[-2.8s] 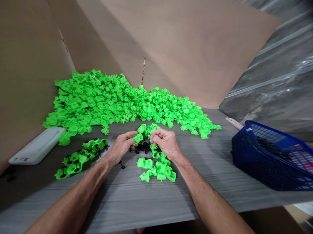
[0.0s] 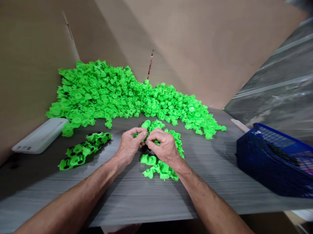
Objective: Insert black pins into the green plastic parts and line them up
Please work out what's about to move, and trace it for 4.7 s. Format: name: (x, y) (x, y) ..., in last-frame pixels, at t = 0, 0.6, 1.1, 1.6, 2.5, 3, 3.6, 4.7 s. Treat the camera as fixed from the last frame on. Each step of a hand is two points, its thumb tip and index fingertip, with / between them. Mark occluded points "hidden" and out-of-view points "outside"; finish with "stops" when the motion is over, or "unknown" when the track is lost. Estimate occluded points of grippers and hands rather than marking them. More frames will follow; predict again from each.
green plastic part: (144, 138) (147, 136) (117, 118) (123, 127) (139, 145) (140, 146) (139, 147) (146, 142)
black axle pin: hidden hidden (121, 119) (126, 130) (135, 148) (136, 149) (136, 149) hidden
black axle pin: (125, 160) (125, 160) (125, 160) (132, 152) (146, 138) (147, 141) (147, 143) hidden
left hand: (150, 132)/(147, 132) (149, 132)/(147, 130) (124, 115)/(115, 113) (130, 123)/(125, 119) (147, 129)/(146, 143) (150, 134)/(146, 145) (151, 134)/(146, 146) (151, 135)/(146, 142)
right hand: (149, 140)/(149, 146) (151, 140)/(150, 137) (123, 170)/(126, 177) (111, 188)/(109, 189) (148, 144)/(145, 147) (149, 146)/(145, 148) (148, 147)/(145, 149) (151, 144)/(151, 149)

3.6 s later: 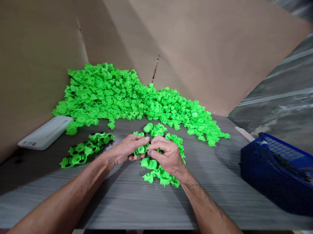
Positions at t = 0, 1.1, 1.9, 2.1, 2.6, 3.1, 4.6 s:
green plastic part: (141, 150) (149, 145) (119, 137) (112, 135) stops
green plastic part: (138, 134) (138, 134) (138, 134) (138, 134) (139, 130) (142, 138) (143, 143)
black axle pin: hidden hidden hidden hidden hidden (152, 138) (147, 143)
left hand: (153, 138)/(148, 149) (154, 139)/(148, 145) (120, 135)/(120, 135) (134, 134)/(137, 132) (137, 134)/(140, 126) (144, 133)/(146, 134) (150, 135)/(146, 140)
right hand: (149, 150)/(147, 152) (153, 148)/(153, 152) (148, 154)/(145, 157) (145, 150)/(145, 156) (145, 148)/(143, 151) (153, 140)/(151, 142) (148, 145)/(146, 146)

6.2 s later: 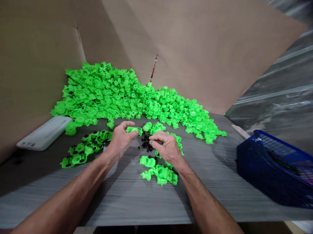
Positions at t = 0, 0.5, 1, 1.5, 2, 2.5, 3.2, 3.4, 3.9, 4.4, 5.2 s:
green plastic part: (134, 131) (132, 130) (141, 140) (142, 141) (141, 144) (141, 142) (142, 142) (143, 141) (143, 141) (144, 139) (146, 135)
black axle pin: (138, 131) (134, 135) (139, 145) (139, 146) hidden hidden hidden hidden hidden hidden hidden
left hand: (140, 132)/(135, 125) (137, 130)/(133, 123) (146, 139)/(147, 138) (145, 138)/(148, 139) (147, 133)/(146, 143) (147, 130)/(146, 141) (147, 133)/(145, 142) (146, 133)/(141, 144) (145, 133)/(141, 144) (144, 132)/(142, 143) (144, 133)/(148, 135)
right hand: (150, 141)/(147, 142) (146, 146)/(145, 150) (151, 138)/(150, 138) (150, 139)/(147, 139) (147, 143)/(143, 144) (147, 142)/(146, 141) (147, 144)/(144, 144) (147, 144)/(145, 145) (146, 145)/(144, 144) (145, 144)/(145, 144) (145, 142)/(147, 145)

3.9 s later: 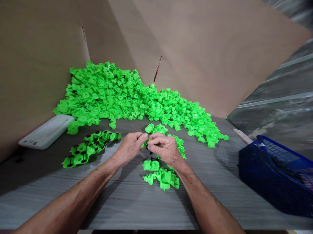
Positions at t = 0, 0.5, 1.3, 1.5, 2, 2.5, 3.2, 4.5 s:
green plastic part: (145, 143) (147, 141) (149, 137) (149, 137) (135, 133) (128, 137) (118, 144) (118, 144)
green plastic part: (151, 165) (151, 165) (151, 165) (151, 165) (151, 165) (150, 163) (154, 157) (155, 146)
left hand: (149, 135)/(144, 145) (147, 134)/(145, 145) (147, 134)/(152, 136) (146, 135)/(151, 137) (138, 132)/(136, 129) (138, 141)/(141, 140) (146, 155)/(153, 153) (149, 153)/(155, 151)
right hand: (149, 147)/(147, 146) (148, 146)/(148, 146) (149, 144)/(150, 147) (148, 145)/(150, 147) (152, 144)/(151, 142) (148, 161)/(146, 164) (153, 182)/(152, 177) (168, 141)/(165, 137)

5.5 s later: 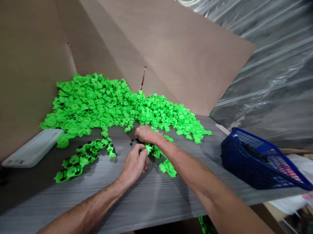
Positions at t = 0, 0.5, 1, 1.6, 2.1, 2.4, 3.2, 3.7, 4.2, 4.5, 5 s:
green plastic part: (149, 149) (154, 151) (148, 152) (146, 154) (145, 154) (143, 154) (144, 154) (143, 156) (130, 141) (132, 140) (138, 142)
black axle pin: hidden (152, 135) (154, 147) (150, 151) (148, 149) (147, 151) (147, 151) hidden hidden hidden (133, 140)
left hand: (147, 151)/(148, 149) (155, 153)/(155, 152) (148, 145)/(150, 145) (151, 145)/(150, 150) (150, 142)/(148, 151) (147, 141)/(147, 151) (150, 144)/(146, 153) (150, 144)/(145, 152) (134, 130)/(136, 134) (134, 133)/(133, 134) (141, 145)/(138, 135)
right hand: (140, 137)/(138, 140) (154, 136)/(150, 136) (156, 148)/(155, 147) (152, 153)/(150, 155) (150, 153)/(149, 154) (149, 154)/(148, 155) (149, 153)/(148, 157) (148, 152)/(147, 158) (107, 200)/(107, 197) (114, 192)/(117, 194) (136, 172)/(134, 177)

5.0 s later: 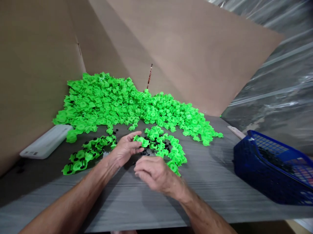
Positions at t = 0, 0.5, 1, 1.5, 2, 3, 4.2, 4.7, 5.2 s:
green plastic part: (141, 141) (143, 146) (143, 147) (143, 148) (143, 148) (144, 146) (114, 144) (113, 149) (113, 149)
black axle pin: (136, 138) (138, 148) hidden hidden hidden hidden hidden hidden hidden
black axle pin: (115, 131) (115, 131) (115, 131) (115, 131) (115, 131) (115, 131) (115, 131) (125, 132) (137, 132)
left hand: (144, 144)/(142, 133) (145, 141)/(144, 141) (147, 141)/(147, 142) (149, 141)/(147, 142) (150, 142)/(146, 142) (147, 142)/(146, 143) (120, 143)/(118, 146) (116, 132)/(117, 136) (138, 136)/(137, 133)
right hand: (137, 171)/(135, 176) (153, 147)/(149, 149) (151, 149)/(146, 151) (150, 149)/(144, 152) (150, 149)/(144, 152) (149, 150)/(145, 155) (151, 150)/(145, 146) (153, 148)/(146, 145) (153, 147)/(147, 139)

